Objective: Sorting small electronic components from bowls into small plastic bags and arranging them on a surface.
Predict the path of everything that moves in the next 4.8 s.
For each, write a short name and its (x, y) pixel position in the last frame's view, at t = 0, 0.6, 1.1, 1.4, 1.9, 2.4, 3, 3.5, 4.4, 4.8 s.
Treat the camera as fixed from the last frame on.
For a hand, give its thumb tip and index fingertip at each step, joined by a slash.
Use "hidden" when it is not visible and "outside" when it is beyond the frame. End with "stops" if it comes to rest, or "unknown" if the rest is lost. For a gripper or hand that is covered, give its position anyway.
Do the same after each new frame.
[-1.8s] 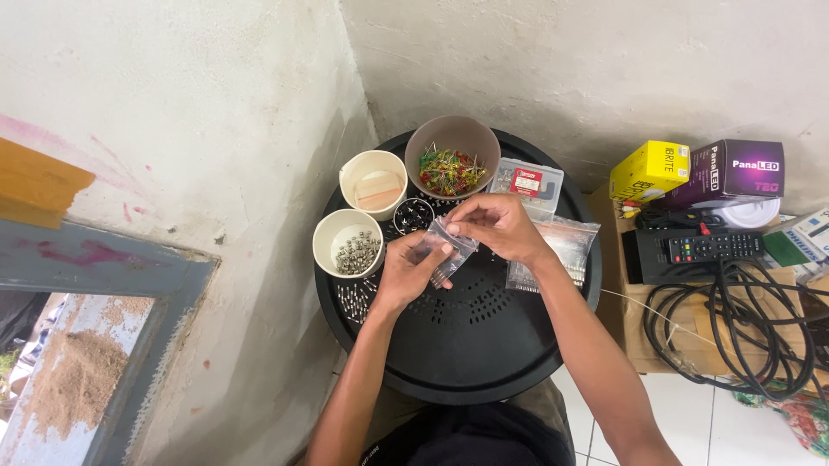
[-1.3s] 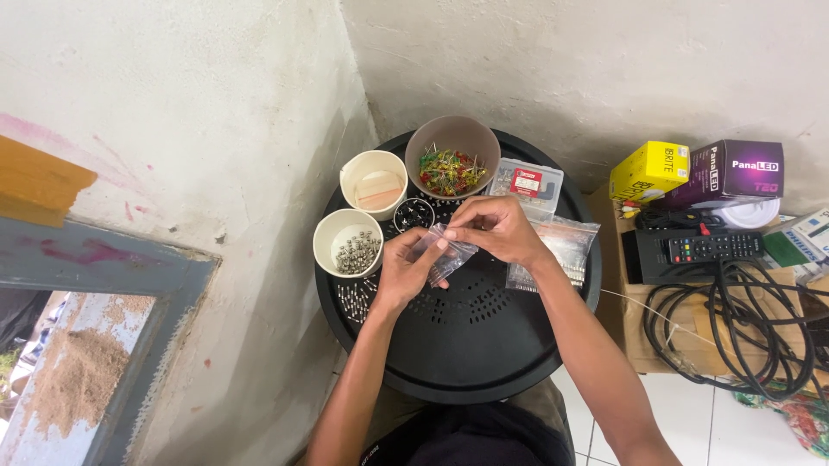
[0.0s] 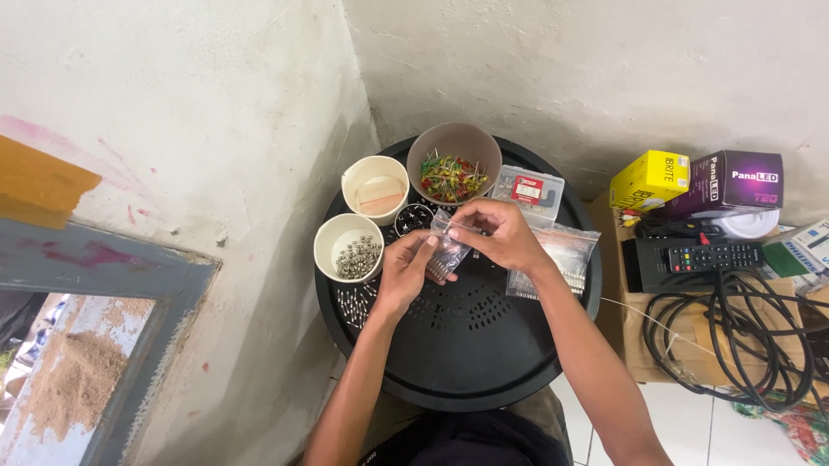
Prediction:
small clear zip bag of fuses: (446, 247) (450, 241) (450, 235) (450, 234) (449, 232) (449, 230) (454, 228) (459, 225) stops
right hand: (453, 237)/(452, 225) (455, 224)/(451, 218) (458, 221)/(456, 212) (459, 219)/(456, 210) (460, 223)/(457, 214) (454, 226)/(449, 211) (454, 229)/(459, 209) (455, 235)/(473, 178) (456, 226)/(463, 188) (453, 236)/(463, 181)

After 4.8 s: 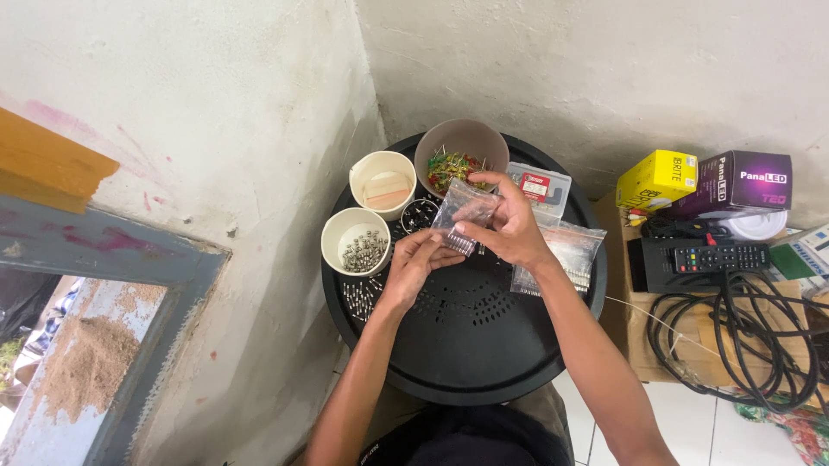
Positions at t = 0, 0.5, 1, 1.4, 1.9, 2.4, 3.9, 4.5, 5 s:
small clear zip bag of fuses: (464, 217) (465, 216) (458, 225) (458, 229) (458, 226) (457, 234) (440, 220) stops
left hand: (436, 236)/(454, 233) (445, 241)/(454, 233) (444, 238)/(449, 239) (446, 245)/(445, 246) (456, 253)/(462, 243) (458, 252)/(463, 244) (448, 238)/(451, 225) stops
right hand: (459, 231)/(470, 177) (463, 222)/(472, 177) (459, 231)/(459, 191) (458, 233)/(455, 199) (460, 228)/(460, 195) (462, 227)/(468, 219) (487, 254)/(479, 236) (478, 259)/(479, 243) (478, 257)/(479, 242)

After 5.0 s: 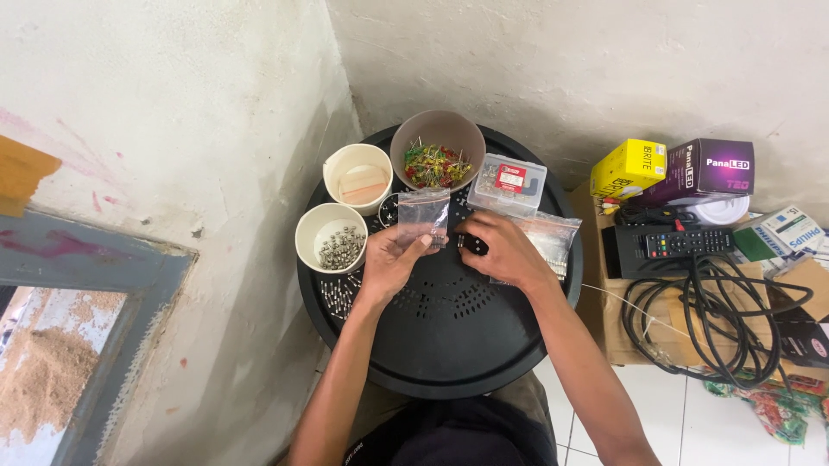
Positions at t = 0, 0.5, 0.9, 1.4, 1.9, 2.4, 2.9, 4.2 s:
small clear zip bag of fuses: (422, 220) (423, 222) (422, 220) (424, 221) (424, 221) (424, 223) (433, 229) (439, 243)
tiny glass fuse: (461, 241) (463, 241) (469, 241) (479, 222) (465, 199) (468, 199) (466, 195) (444, 217)
right hand: (459, 252)/(460, 237) (462, 250)/(462, 236) (471, 247)/(464, 227) (477, 221)/(477, 214) (469, 194)/(465, 182) (470, 190)/(475, 183) (471, 188)/(478, 183) (459, 223)/(455, 213)

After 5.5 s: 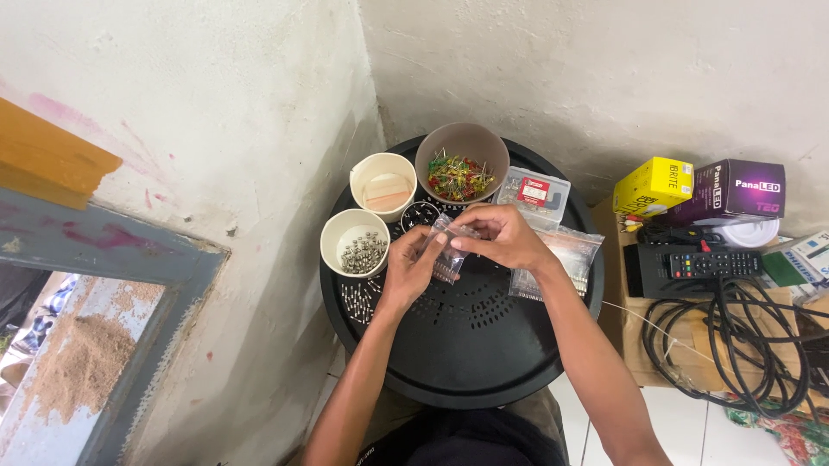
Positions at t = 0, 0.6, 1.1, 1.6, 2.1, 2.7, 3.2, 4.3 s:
small clear zip bag of fuses: (448, 249) (455, 252) (467, 234) (465, 236) (468, 233) (469, 235) (469, 231) (465, 226)
left hand: (444, 234)/(453, 240) (450, 240)/(460, 242) (445, 254)/(457, 240) (445, 253)/(459, 240) (446, 253)/(456, 241) (446, 246)/(452, 238) (449, 249)/(450, 241) (443, 243)/(442, 242)
right hand: (457, 246)/(452, 229) (457, 241)/(454, 233) (469, 222)/(472, 214) (472, 222)/(481, 207) (460, 246)/(470, 183) (460, 241)/(469, 182) (465, 233)/(474, 184) (468, 225)/(480, 189)

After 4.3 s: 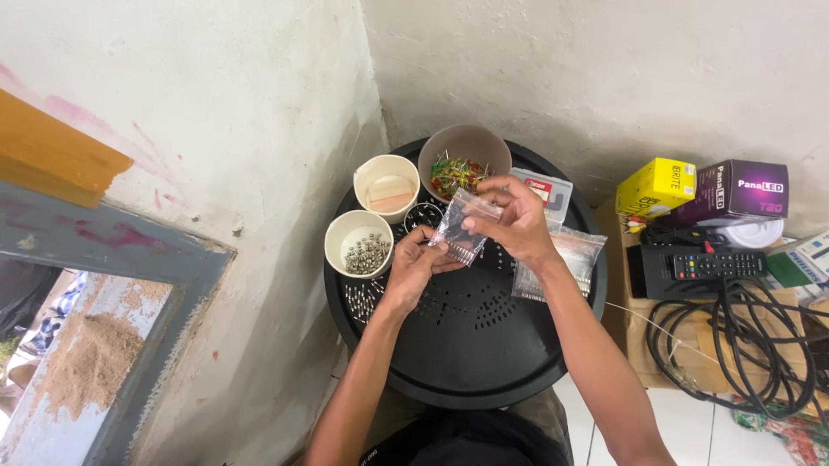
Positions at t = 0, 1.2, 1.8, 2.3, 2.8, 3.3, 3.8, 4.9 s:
small clear zip bag of fuses: (465, 227) (460, 232) (458, 245) (459, 243) (458, 246) (459, 248) (452, 236) (439, 229)
left hand: (444, 244)/(442, 242) (462, 263)/(459, 242) (461, 254)/(465, 252) (448, 241)/(466, 240) (446, 243)/(465, 243) (449, 244)/(469, 246) (438, 235)/(459, 233) (426, 232)/(446, 224)
right hand: (468, 225)/(480, 189) (467, 224)/(471, 220) (460, 240)/(462, 233) (461, 232)/(472, 231) (463, 232)/(461, 228) (468, 226)/(455, 222) (482, 219)/(485, 202) (487, 259)/(478, 256)

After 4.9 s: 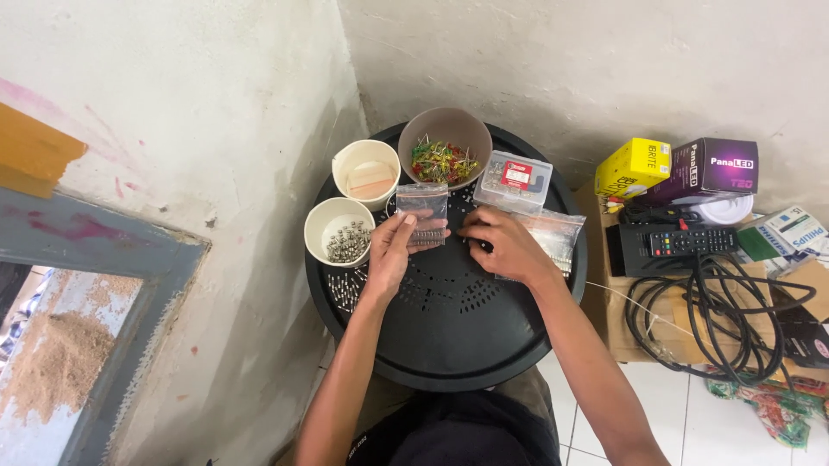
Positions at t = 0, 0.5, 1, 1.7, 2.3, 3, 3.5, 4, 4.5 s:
small clear zip bag of fuses: (422, 215) (422, 214) (421, 214) (425, 218) (436, 229) (439, 236) (436, 237) (430, 234) (434, 228)
tiny glass fuse: hidden hidden (461, 233) (472, 202) (459, 189) (443, 213) hidden hidden hidden
left hand: (410, 218)/(429, 210) (410, 217)/(431, 210) (411, 217)/(430, 209) (413, 218)/(433, 212) (424, 224)/(441, 220) (439, 228)/(447, 223) (444, 230)/(446, 228) (439, 227)/(442, 229) (441, 228)/(445, 222)
right hand: (472, 244)/(462, 241) (467, 243)/(468, 246) (468, 239)/(460, 235) (474, 202)/(472, 187) (457, 195)/(465, 180) (451, 220)/(446, 215) (448, 223)/(441, 219) (442, 235)/(436, 217) (445, 215)/(441, 207)

